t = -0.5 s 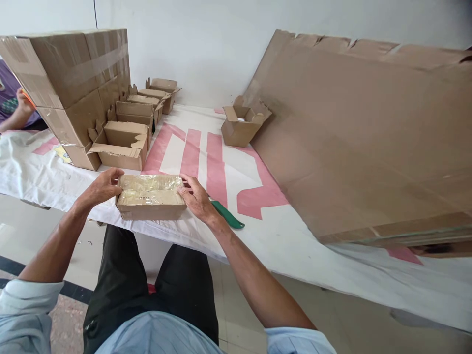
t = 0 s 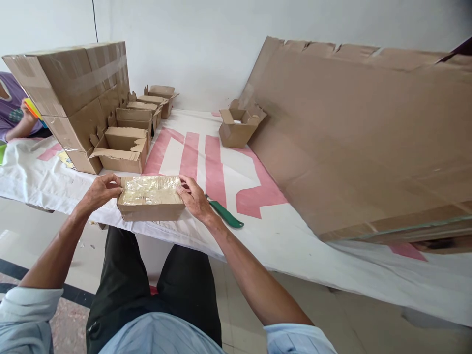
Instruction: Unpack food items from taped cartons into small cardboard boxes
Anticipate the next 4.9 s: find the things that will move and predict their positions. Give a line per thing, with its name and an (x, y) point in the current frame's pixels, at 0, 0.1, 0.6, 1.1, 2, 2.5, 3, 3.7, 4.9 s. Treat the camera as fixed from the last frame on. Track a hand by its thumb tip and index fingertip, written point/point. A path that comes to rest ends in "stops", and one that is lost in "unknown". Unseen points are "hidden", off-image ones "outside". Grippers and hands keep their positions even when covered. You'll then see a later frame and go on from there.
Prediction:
green utility knife: (226, 213) (226, 213) (226, 213) (226, 213) (226, 213) (226, 213) (226, 213) (218, 206) (199, 187)
left hand: (124, 191)/(119, 187) (124, 191)/(119, 189) (123, 190)/(120, 190) (125, 191)/(122, 191) (126, 192)/(121, 189) (123, 194)/(123, 192) (129, 196)/(132, 196) (137, 197)/(137, 189) (128, 205)/(128, 196)
right hand: (175, 186)/(174, 177) (175, 186)/(174, 177) (161, 192)/(158, 182) (137, 195)/(134, 188) (133, 192)/(121, 192) (128, 188)/(126, 195) (130, 184)/(126, 192) (211, 204)/(212, 201) (199, 191)/(197, 193)

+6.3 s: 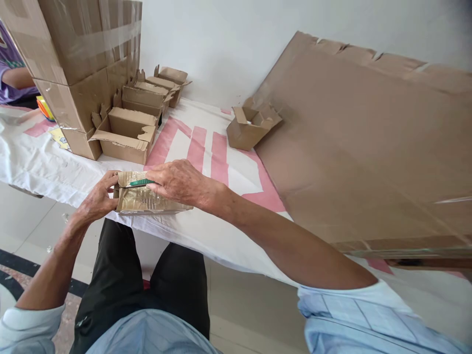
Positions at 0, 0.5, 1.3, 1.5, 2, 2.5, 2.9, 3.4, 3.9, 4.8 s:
small taped cardboard box: (151, 195) (154, 190) (153, 185) (152, 184) (152, 184) (148, 183) (149, 187) (149, 193) stops
green utility knife: (143, 183) (180, 194) (241, 212) stops
left hand: (131, 198)/(134, 187) (134, 195)/(133, 180) (133, 189)/(131, 165) (132, 189)/(129, 164) (132, 186)/(130, 163) (135, 204)/(131, 162) (132, 200)/(128, 162) (135, 185)/(129, 163) (135, 189)/(130, 168) (130, 181)/(137, 160)

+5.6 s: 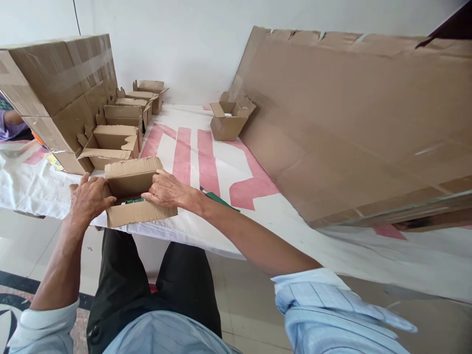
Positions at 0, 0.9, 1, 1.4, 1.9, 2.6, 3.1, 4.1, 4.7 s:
left hand: (113, 197)/(109, 190) (108, 198)/(114, 184) (108, 200)/(113, 184) (109, 198)/(114, 182) (116, 196)/(118, 186) stops
right hand: (141, 195)/(154, 200) (169, 183)/(176, 192) (169, 184)/(177, 193) (168, 182)/(171, 190) (165, 182)/(162, 182) (163, 183)/(159, 181) (163, 182)/(159, 183) (157, 181)/(150, 176) (156, 181)/(148, 175)

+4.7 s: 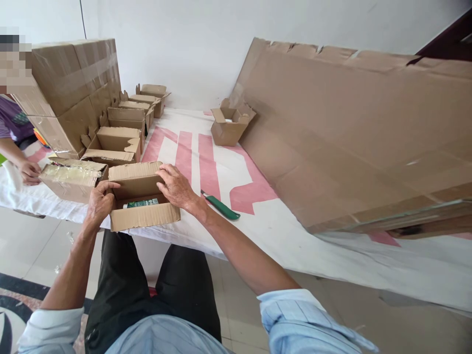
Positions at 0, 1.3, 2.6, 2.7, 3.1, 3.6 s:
green and white food packets: (141, 204) (141, 204) (141, 210) (141, 209) (141, 200) (142, 173)
left hand: (111, 198)/(119, 188) (114, 201)/(121, 192) (131, 222)/(120, 182) (131, 221)/(120, 181) (129, 218)/(119, 181) (134, 185)/(131, 172)
right hand: (159, 183)/(151, 177) (162, 191)/(147, 182) (151, 211)/(149, 207) (152, 211)/(150, 207) (151, 204)/(149, 196) (142, 183)/(148, 177)

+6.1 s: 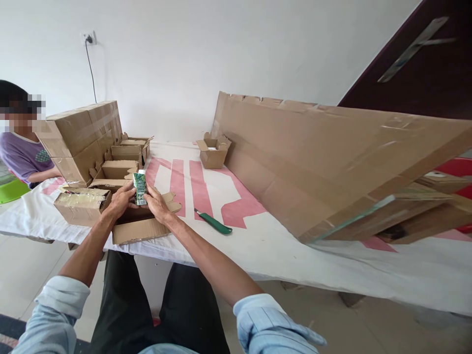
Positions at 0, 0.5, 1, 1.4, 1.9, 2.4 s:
small taped cardboard box: (142, 219) (142, 219) (142, 219) (139, 216) (150, 221) (160, 224)
green and white food packets: (140, 188) (140, 187) (142, 188) (125, 175) (115, 170) (133, 194)
left hand: (140, 189)/(140, 179) (142, 189)/(142, 177) (143, 195)/(144, 177) (136, 186)/(126, 172) (124, 181)/(114, 169) (127, 202)/(129, 196)
right hand: (139, 194)/(138, 179) (143, 194)/(140, 178) (144, 199)/(145, 179) (147, 216)/(146, 209) (160, 238)/(170, 238) (174, 242)/(188, 243)

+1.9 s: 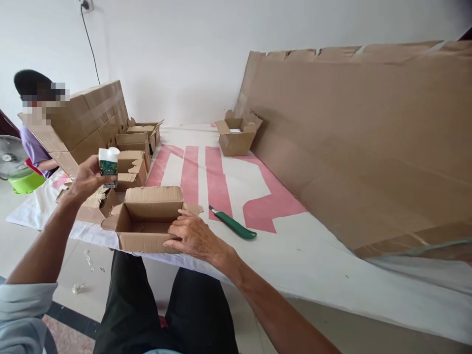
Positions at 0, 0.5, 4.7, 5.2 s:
small taped cardboard box: (151, 223) (163, 227) hidden hidden
green and white food packets: (108, 167) (135, 190) (139, 164) (140, 163)
left hand: (119, 180)/(109, 165) (128, 200)/(132, 192) (141, 167)/(134, 161) (150, 163)/(149, 164)
right hand: (163, 242)/(175, 243) (178, 249)/(195, 251) unknown

